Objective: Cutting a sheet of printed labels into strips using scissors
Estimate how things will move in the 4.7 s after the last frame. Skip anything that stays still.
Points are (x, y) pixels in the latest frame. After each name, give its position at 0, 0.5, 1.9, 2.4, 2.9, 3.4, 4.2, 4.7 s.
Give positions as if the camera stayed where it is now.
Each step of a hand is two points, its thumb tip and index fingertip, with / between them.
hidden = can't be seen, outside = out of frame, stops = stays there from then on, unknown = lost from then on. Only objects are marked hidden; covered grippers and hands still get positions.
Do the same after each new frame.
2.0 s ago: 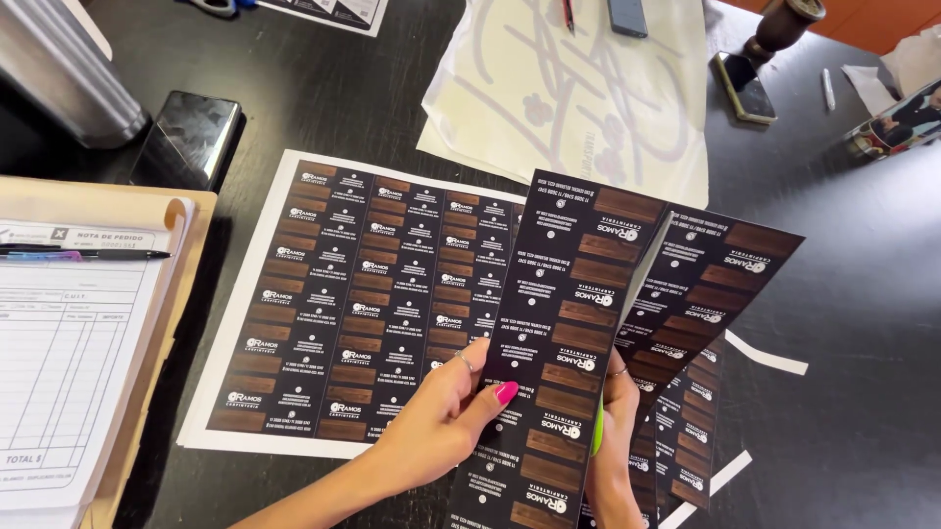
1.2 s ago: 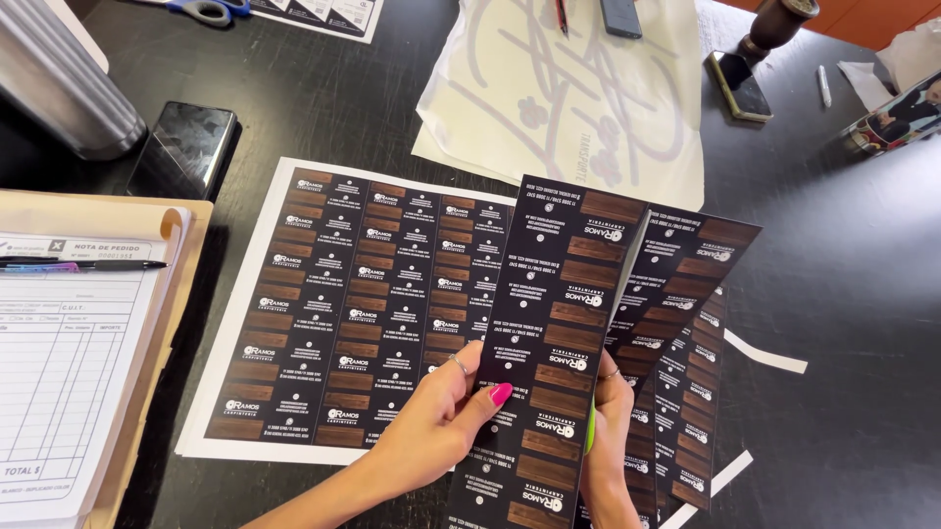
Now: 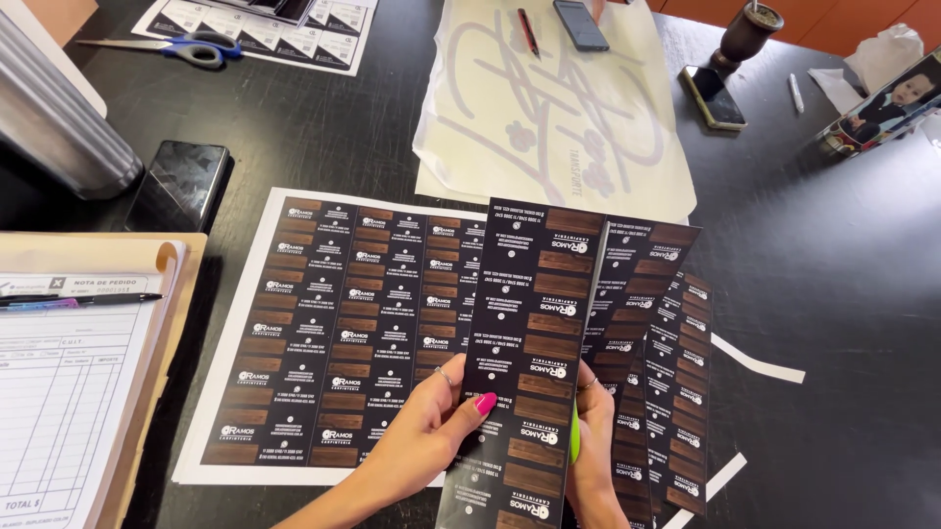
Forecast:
green-handled scissors: (579, 382) (589, 362) (589, 338) (618, 311) (614, 371) (632, 374) (740, 399) (835, 427)
single-column strip of dark labels: (525, 370) (530, 376) (498, 371) (451, 308) (391, 268) (416, 317) (692, 289) (901, 284)
two-column piece of dark label sheet: (623, 338) (635, 340) (600, 410) stops
left hand: (495, 397)/(517, 367) (501, 405)/(526, 376) (477, 366)/(487, 339) (448, 332)/(408, 281) (377, 319)/(381, 305) (393, 368)/(388, 338) (492, 245)/(476, 200) (570, 236)/(572, 195)
right hand: (532, 397)/(537, 364) (542, 383)/(546, 350) (554, 360)/(555, 342) (551, 369)/(618, 308) (566, 388)/(572, 359) (578, 362)/(580, 353) (659, 357)/(700, 367) (770, 360)/(807, 386)

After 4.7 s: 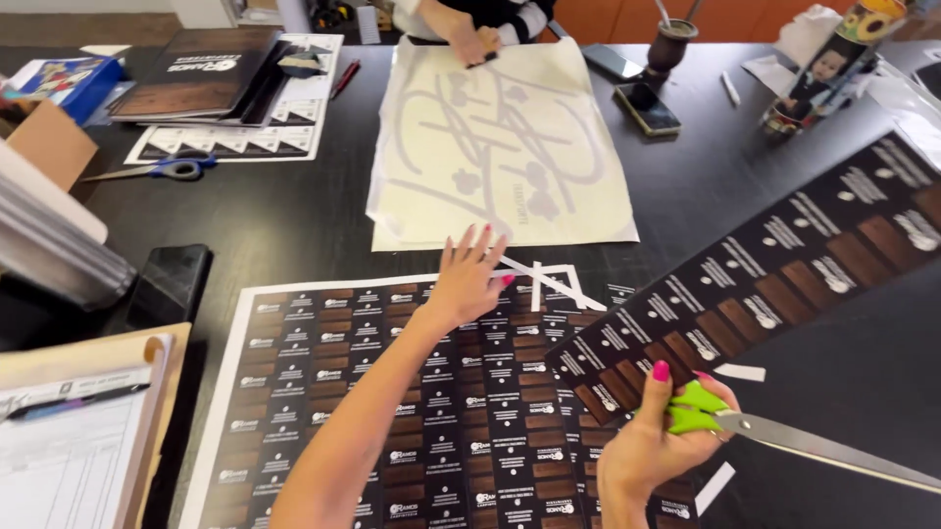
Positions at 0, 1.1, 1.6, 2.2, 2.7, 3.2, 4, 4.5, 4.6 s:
green-handled scissors: (731, 422) (541, 391) (496, 426) (490, 474) stops
single-column strip of dark labels: (757, 279) (470, 312) (317, 265) (369, 300) stops
left hand: (503, 276)/(501, 237) (433, 422)/(445, 404) (341, 380)/(311, 324) (364, 395)/(342, 339) (366, 395)/(351, 337) stops
right hand: (667, 367)/(703, 386) (482, 392)/(500, 383) (488, 496)/(485, 426) (459, 521)/(463, 480) (462, 519)/(464, 484) (465, 519)/(466, 490) (477, 524)/(471, 493) (466, 516)/(467, 497) (464, 515)/(465, 498)

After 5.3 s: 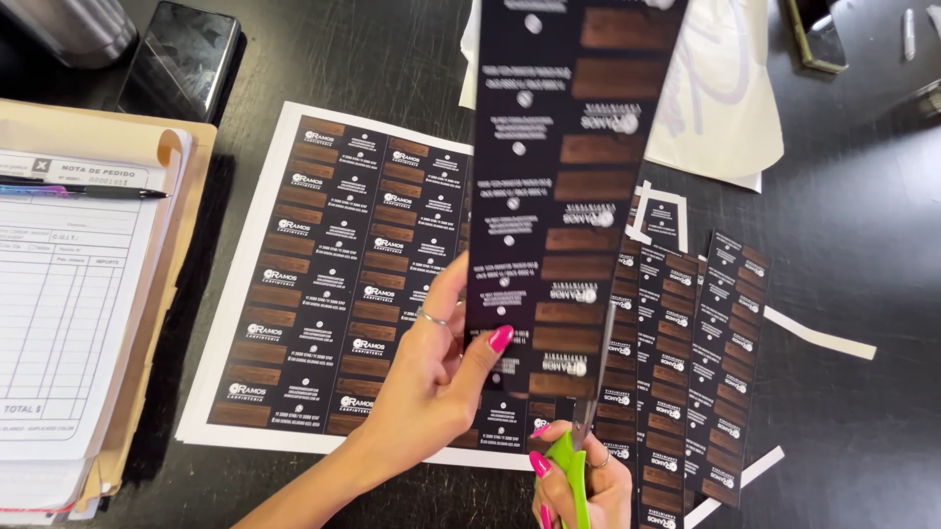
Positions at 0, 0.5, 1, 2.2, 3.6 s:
green-handled scissors: (578, 433) (612, 422) (614, 422) (616, 423) (639, 412)
single-column strip of dark labels: (559, 184) (622, 196) (623, 194) (627, 189) (676, 221)
left hand: (510, 337)/(503, 254) (520, 362)/(527, 270) (524, 364)/(534, 281) (532, 367)/(533, 278) (558, 396)/(567, 304)
right hand: (534, 459)/(536, 440) (552, 438)/(561, 418) (551, 439)/(553, 420) (555, 437)/(553, 416) (566, 427)/(585, 386)

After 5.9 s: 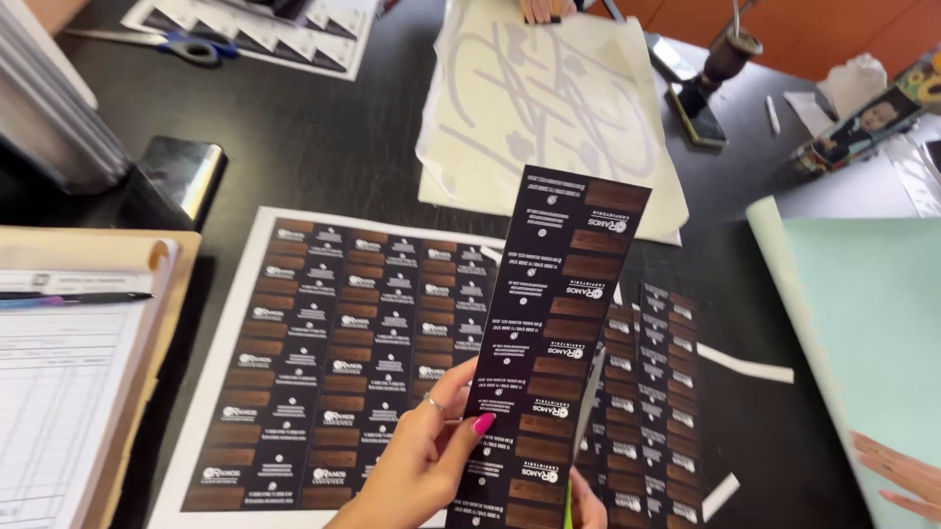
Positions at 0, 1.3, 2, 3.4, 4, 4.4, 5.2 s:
green-handled scissors: (576, 448) (591, 439) (592, 426) (614, 426) (616, 429) (616, 424) (616, 419)
single-column strip of dark labels: (548, 360) (554, 354) (553, 351) (574, 376) stops
left hand: (488, 418)/(499, 359) (495, 420)/(506, 355) (496, 419)/(505, 355) (511, 445)/(524, 376) (513, 447)/(529, 373) (514, 447)/(525, 375) (522, 446)/(530, 378)
right hand: (555, 487)/(557, 461) (541, 475)/(556, 436) (539, 472)/(555, 435) (554, 448)/(557, 404) (552, 449)/(560, 406) (552, 449)/(556, 407) (549, 452)/(552, 407)

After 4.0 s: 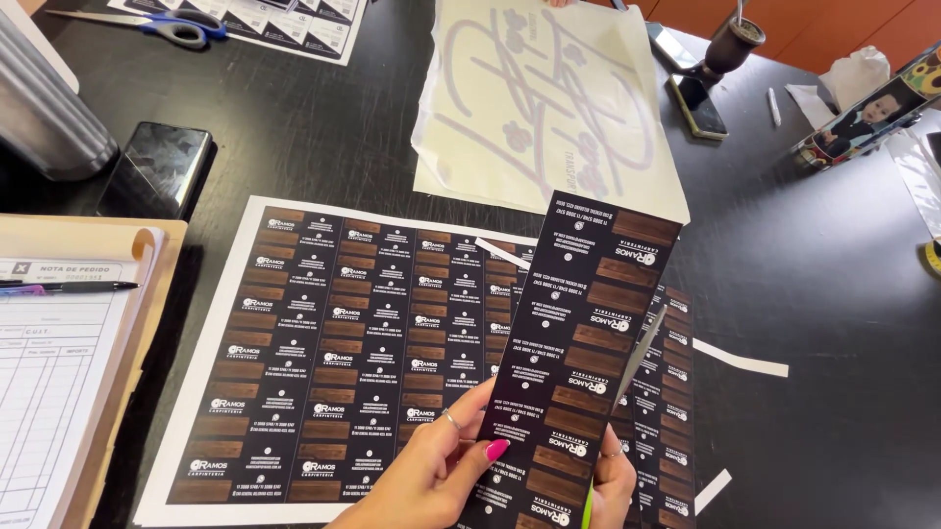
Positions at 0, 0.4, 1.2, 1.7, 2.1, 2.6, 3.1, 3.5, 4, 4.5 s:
green-handled scissors: (607, 426) (608, 421) (608, 416) (608, 424) (622, 417) (624, 416) (618, 431) (622, 428) (631, 421) (640, 417)
single-column strip of dark labels: (573, 375) (574, 372) (568, 371) (570, 377) (582, 386) (577, 387) (580, 390) (577, 389) (586, 397) (591, 398)
left hand: (503, 444)/(520, 369) (504, 443)/(517, 371) (512, 443)/(522, 375) (517, 446)/(529, 379) (521, 454)/(537, 379) (520, 456)/(530, 383) (526, 458)/(539, 385) (519, 459)/(526, 389) (525, 472)/(538, 398) (529, 475)/(543, 401)
right hand: (543, 446)/(552, 403) (543, 446)/(548, 403) (540, 449)/(544, 403) (547, 451)/(554, 403) (564, 439)/(578, 390) (563, 435)/(569, 390) (566, 436)/(569, 392) (566, 437)/(569, 392) (574, 431)/(582, 389) (584, 421)/(586, 386)

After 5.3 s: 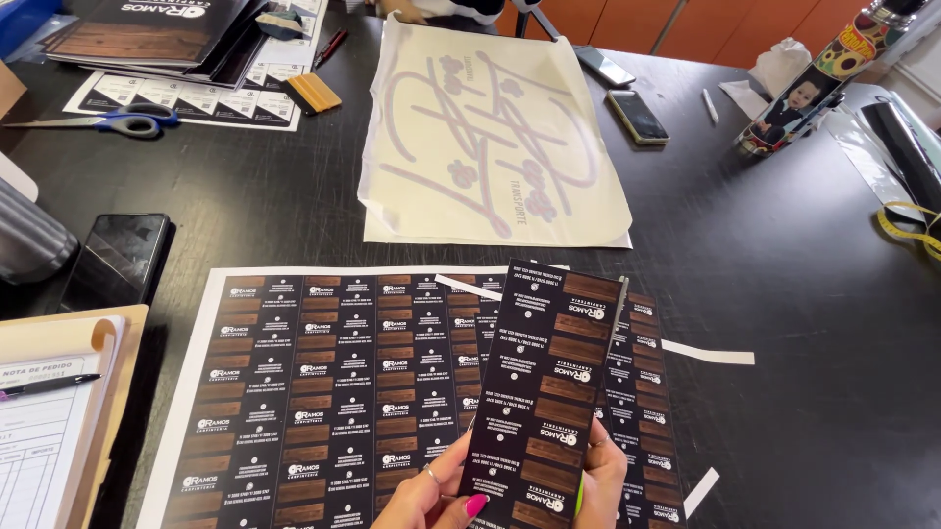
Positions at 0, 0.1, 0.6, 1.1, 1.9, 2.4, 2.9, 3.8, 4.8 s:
green-handled scissors: (591, 426) (588, 448) (598, 376) (546, 363) (481, 401) (494, 393) (489, 395) (509, 362) (539, 358)
single-column strip of dark labels: (538, 414) (538, 414) (455, 395) (427, 384) (401, 353) (394, 361) (396, 366) (379, 360) (362, 356)
left hand: (487, 502)/(491, 426) (487, 504)/(492, 427) (429, 436)/(412, 379) (408, 401)/(403, 370) (379, 392)/(380, 365) (365, 388)/(366, 370) (368, 385)/(367, 368) (346, 382)/(348, 364) (332, 378)/(330, 370)
right hand: (537, 449)/(540, 409) (528, 443)/(531, 419) (568, 404)/(553, 381) (497, 402)/(524, 347) (485, 420)/(486, 385) (477, 420)/(492, 387) (478, 420)/(488, 388) (521, 414)/(522, 347) (618, 382)/(583, 386)

